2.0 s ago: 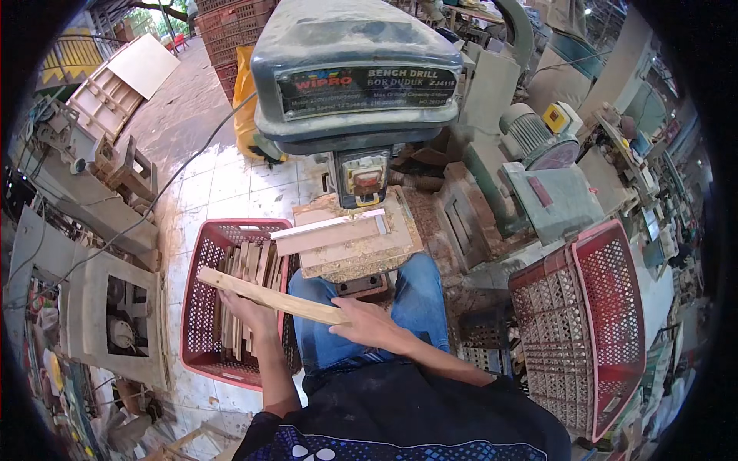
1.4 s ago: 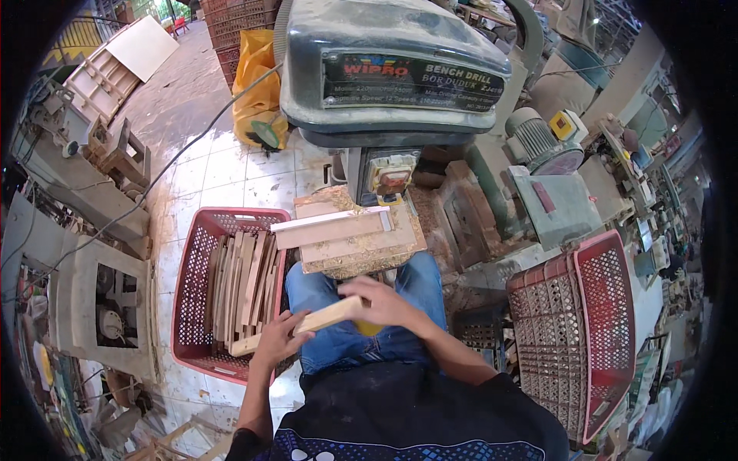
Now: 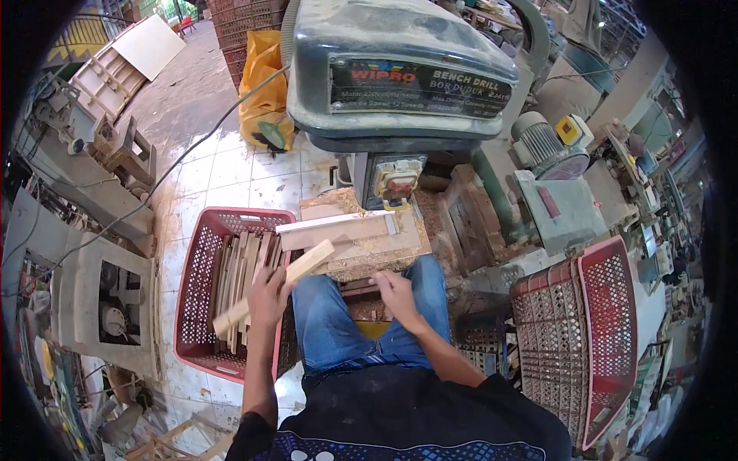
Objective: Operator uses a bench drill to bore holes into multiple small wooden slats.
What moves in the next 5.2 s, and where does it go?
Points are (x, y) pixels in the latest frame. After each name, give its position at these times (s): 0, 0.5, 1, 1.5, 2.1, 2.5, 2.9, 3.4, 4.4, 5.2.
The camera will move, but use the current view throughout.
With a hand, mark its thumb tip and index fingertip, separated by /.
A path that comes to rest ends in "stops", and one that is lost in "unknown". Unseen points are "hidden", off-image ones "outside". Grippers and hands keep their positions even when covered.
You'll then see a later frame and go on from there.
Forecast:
pale yellow wooden slat: (273, 287) (297, 239) (316, 231) (314, 231) (310, 234) stops
bench drill feed handle: hidden hidden hidden hidden (512, 149) (458, 191) (451, 196) (443, 202) (437, 188) (431, 193)
left hand: (293, 286)/(284, 267) (321, 246)/(317, 230) (344, 237)/(343, 220) stops
right hand: (378, 276)/(374, 277) (428, 280)/(417, 283) (435, 249)/(424, 254) outside/(474, 3) (483, 87)/(478, 69) (454, 207)/(474, 203) (453, 210)/(463, 220) (434, 212)/(450, 227) (412, 188)/(417, 183) (405, 187)/(412, 184)

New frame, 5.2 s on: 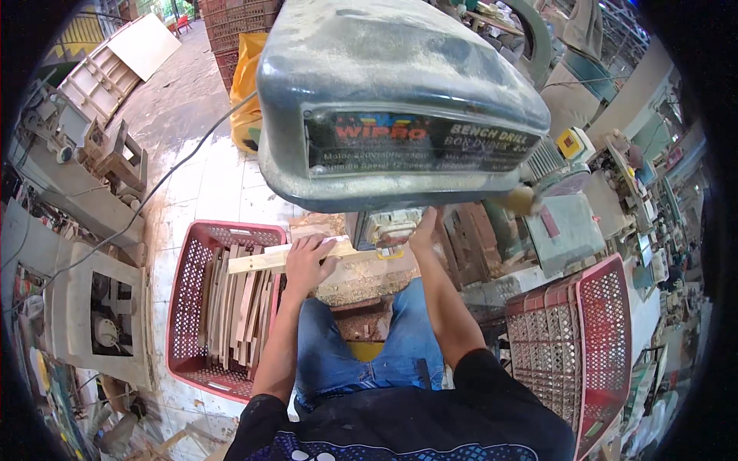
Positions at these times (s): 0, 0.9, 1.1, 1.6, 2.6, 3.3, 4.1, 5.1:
pale yellow wooden slat: (303, 255) (305, 253) (306, 252) (309, 250) (311, 278) (302, 251) (306, 252) (308, 252)
bench drill feed handle: (431, 211) (417, 204) (429, 211) (437, 222) hidden hidden hidden (465, 221)
left hand: (336, 259)/(335, 241) (334, 257)/(333, 240) (336, 255)/(335, 238) (338, 257)/(337, 239) (335, 283)/(344, 264) (341, 254)/(339, 238) (349, 254)/(345, 237) (351, 255)/(347, 236)
right hand: (405, 203)/(411, 201) (406, 207)/(411, 201) (404, 193)/(408, 189) (429, 237)/(438, 233) (491, 285)/(475, 282) (441, 294)/(433, 295) (542, 92)/(529, 85) (474, 243)/(472, 223)

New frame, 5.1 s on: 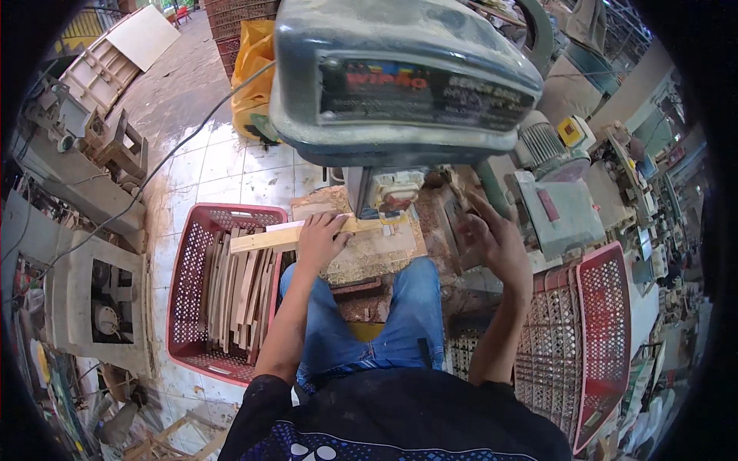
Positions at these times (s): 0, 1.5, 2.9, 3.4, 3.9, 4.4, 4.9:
bench drill feed handle: (461, 196) (447, 198) (428, 195) (420, 192) (418, 187) (431, 196) hidden
right hand: (471, 217)/(468, 197) (449, 220)/(456, 221) (420, 205)/(428, 207) (412, 197)/(420, 191) (408, 191)/(416, 187) (422, 209)/(428, 204) (582, 218)/(544, 176)

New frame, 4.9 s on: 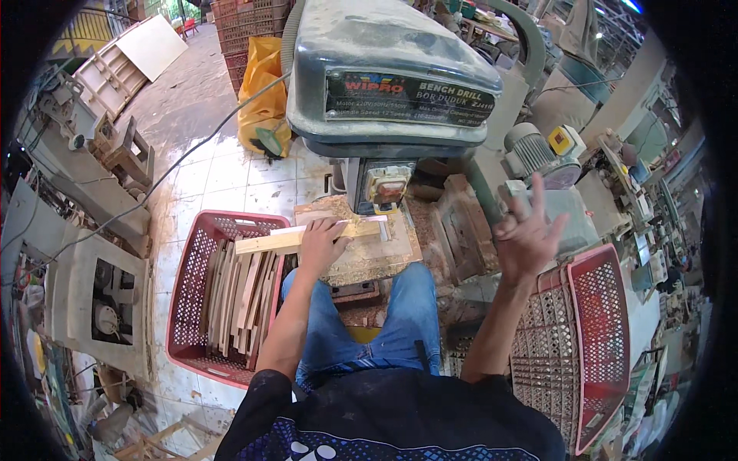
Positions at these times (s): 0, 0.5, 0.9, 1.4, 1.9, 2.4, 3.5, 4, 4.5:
pale yellow wooden slat: (308, 236) (332, 295) (391, 298) (619, 299) hidden hidden hidden hidden hidden
light beige wooden slat: hidden hidden hidden hidden hidden hidden (281, 308) (256, 297) (247, 297)
left hand: (348, 240)/(345, 224) (364, 271)/(365, 275) (398, 278)/(403, 281) (294, 296)/(297, 290) (254, 328)/(256, 328) (280, 312)/(279, 315) (278, 310)/(280, 315) (262, 318)/(259, 319) (251, 302)/(252, 294)
right hand: (567, 215)/(527, 178) (422, 292)/(403, 291) (356, 324)/(348, 321) (621, 308)/(609, 286) (458, 291)/(448, 293) (435, 289)/(435, 297) (435, 285)/(442, 297) (434, 284)/(442, 297) (430, 281)/(434, 291)

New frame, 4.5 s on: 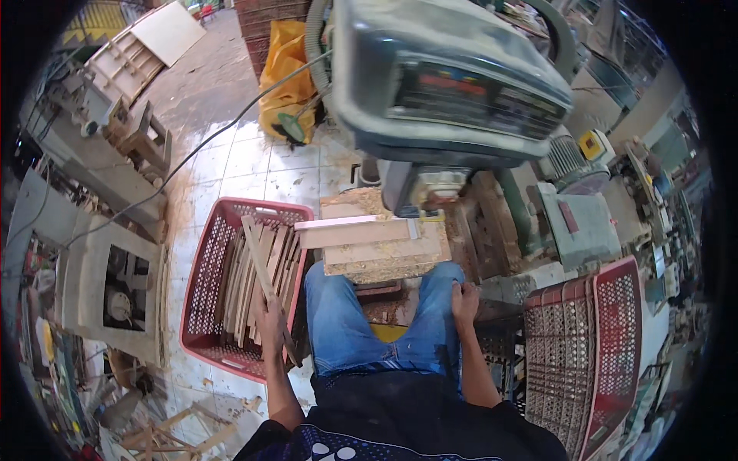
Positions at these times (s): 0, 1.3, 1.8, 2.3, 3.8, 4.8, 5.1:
light beige wooden slat: (268, 290) (290, 309) (292, 257) (326, 235) (332, 234) stops
left hand: (272, 296)/(273, 287) (290, 319)/(288, 312) (323, 263)/(324, 239) (351, 240)/(356, 223) (370, 239)/(366, 225) (373, 237)/(366, 221) (376, 237)/(369, 221)
right hand: (456, 281)/(459, 290) (464, 287)/(468, 295) (458, 283)/(462, 293) (453, 280)/(458, 290) (460, 274)/(457, 281) (505, 53)/(491, 33) (514, 195)/(517, 175)

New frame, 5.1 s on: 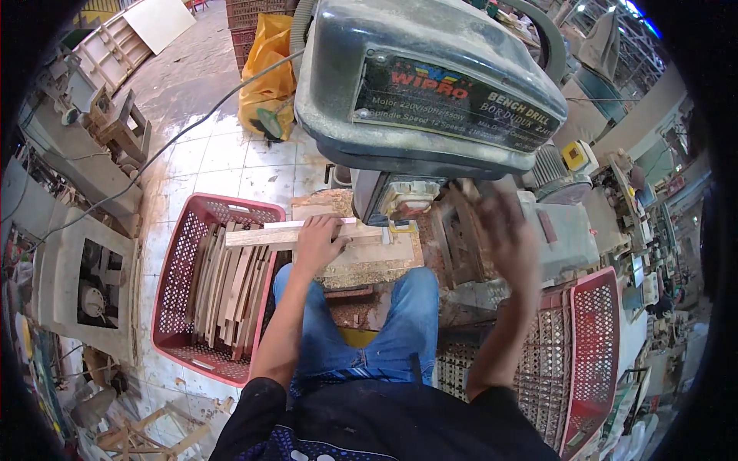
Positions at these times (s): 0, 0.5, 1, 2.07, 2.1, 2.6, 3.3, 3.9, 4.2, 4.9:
light beige wooden slat: (303, 234) (305, 235) (302, 236) (302, 234) (303, 233) (304, 232) (297, 251) (303, 232) stops
bench drill feed handle: (470, 194) (452, 216) (429, 214) (434, 213) (440, 217) hidden hidden hidden hidden (537, 143)
left hand: (346, 240)/(339, 224) (347, 240)/(337, 225) (341, 240)/(336, 225) (341, 239)/(337, 223) (341, 239)/(337, 223) (337, 241)/(335, 223) (335, 255)/(334, 239) (347, 240)/(343, 225) stops
right hand: (490, 204)/(494, 183) (445, 234)/(452, 224) (418, 222)/(426, 222) (423, 230)/(428, 225) (433, 233)/(438, 224) (479, 278)/(458, 269) (427, 289)/(419, 288) (432, 287)/(422, 286) (501, 199)/(483, 199) (520, 116)/(509, 104)

